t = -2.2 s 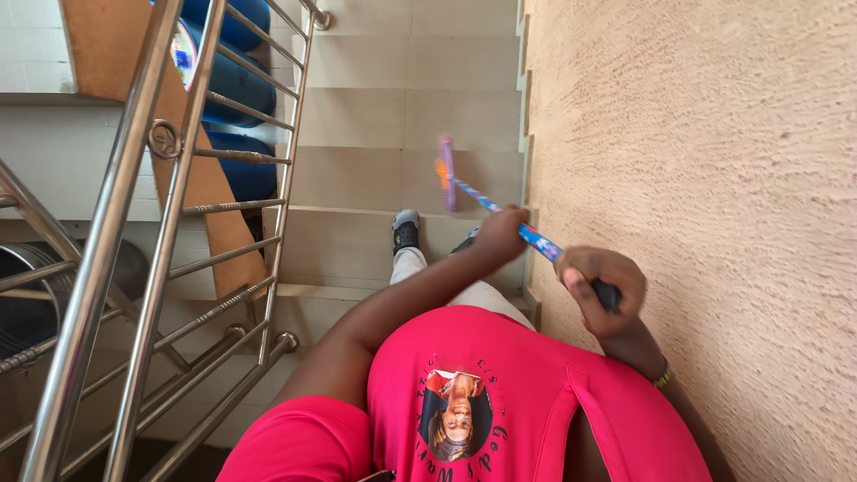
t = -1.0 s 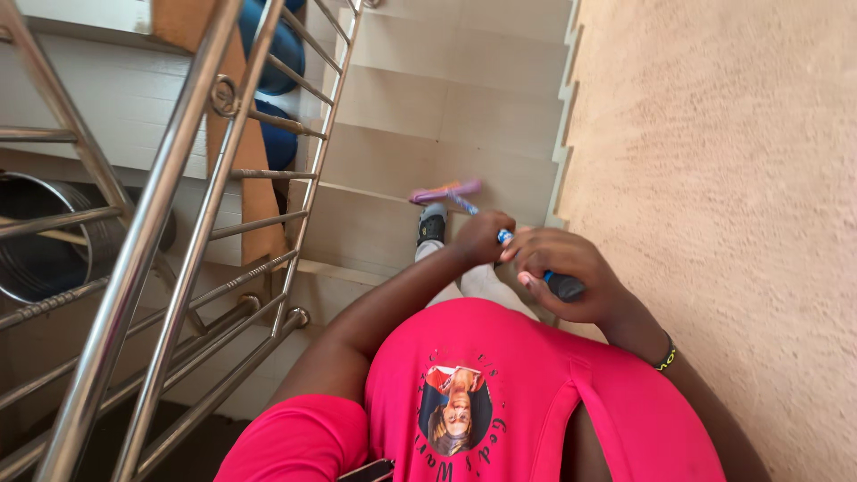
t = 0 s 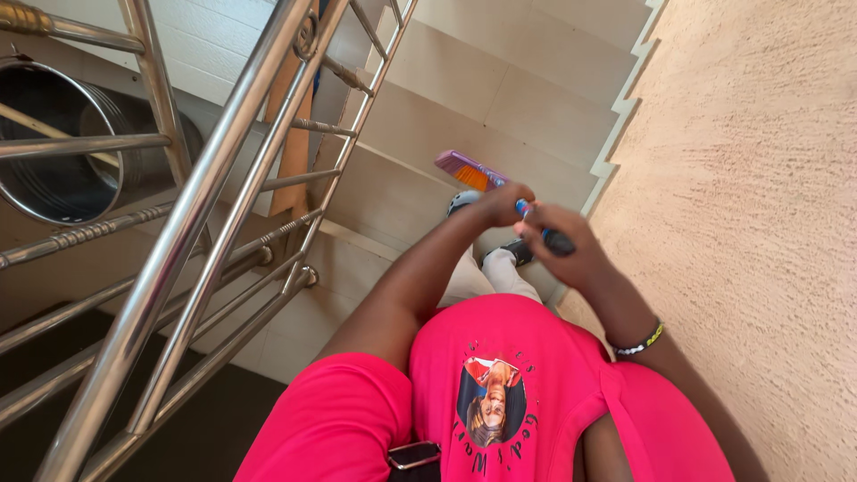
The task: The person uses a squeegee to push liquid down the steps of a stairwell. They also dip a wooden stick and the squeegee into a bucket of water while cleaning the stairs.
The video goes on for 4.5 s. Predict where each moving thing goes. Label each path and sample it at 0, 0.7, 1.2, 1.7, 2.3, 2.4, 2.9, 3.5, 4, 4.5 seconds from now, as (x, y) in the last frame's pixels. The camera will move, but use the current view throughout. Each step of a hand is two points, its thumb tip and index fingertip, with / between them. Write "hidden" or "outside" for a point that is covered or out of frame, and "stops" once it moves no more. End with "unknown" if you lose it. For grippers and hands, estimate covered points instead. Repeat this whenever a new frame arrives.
broom with blue patterned handle and purple-orange head: (499, 185) (521, 205) (535, 228) (533, 191) (541, 201) (547, 204) (541, 243) (571, 219) (596, 225) (631, 275)
left hand: (538, 220)/(532, 214) (563, 221)/(550, 221) (577, 244)/(567, 239) (543, 205)/(538, 193) (547, 212)/(545, 201) (550, 213)/(548, 201) (550, 253)/(541, 245) (592, 256)/(581, 249) (599, 255)/(589, 250) (641, 306)/(631, 299)
right hand: (523, 230)/(531, 229) (569, 258)/(579, 262) (607, 278)/(614, 280) (539, 209)/(551, 213) (549, 223)/(566, 230) (549, 235)/(568, 239) (545, 285)/(554, 275) (615, 351)/(625, 344) (616, 318)/(630, 322) (687, 358)/(699, 362)

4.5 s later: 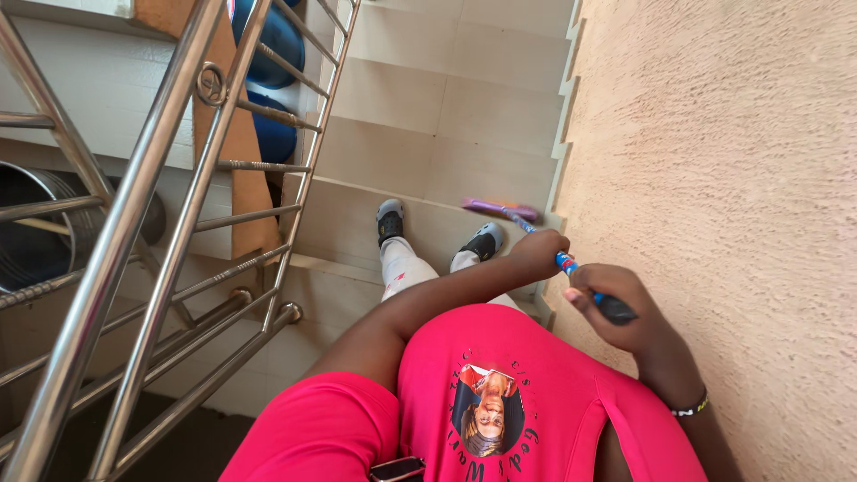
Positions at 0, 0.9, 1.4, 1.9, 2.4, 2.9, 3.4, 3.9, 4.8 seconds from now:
broom with blue patterned handle and purple-orange head: (530, 229) (549, 211) (500, 211) (416, 179) (328, 163) (289, 163) (258, 164) (262, 143) (273, 140)
left hand: (570, 262)/(559, 258) (574, 242)/(572, 240) (549, 234)/(541, 231) (463, 204)/(456, 204) (395, 192)/(395, 188) (364, 188)/(362, 185) (347, 184)/(342, 181) (336, 168)/(333, 166) (344, 160)/(342, 160)
right hand: (566, 291)/(578, 293) (597, 286)/(605, 282) (571, 261)/(582, 265) (426, 253)/(435, 249) (320, 198)/(334, 199) (274, 183)/(286, 185) (247, 171)/(261, 177) (237, 171)/(246, 168) (277, 141)/(290, 150)

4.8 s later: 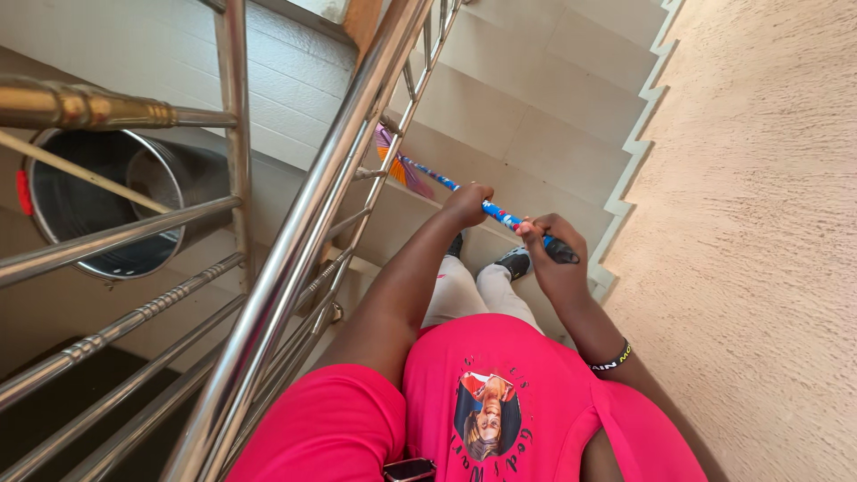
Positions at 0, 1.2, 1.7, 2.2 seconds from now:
broom with blue patterned handle and purple-orange head: (453, 186) (552, 189) (545, 191) (562, 219)
left hand: (486, 207)/(484, 205) (601, 215)/(585, 215) (584, 211)/(564, 216) (605, 250)/(585, 251)
right hand: (524, 225)/(530, 235) (697, 221)/(698, 231) (592, 252)/(601, 248) (642, 320)/(662, 324)

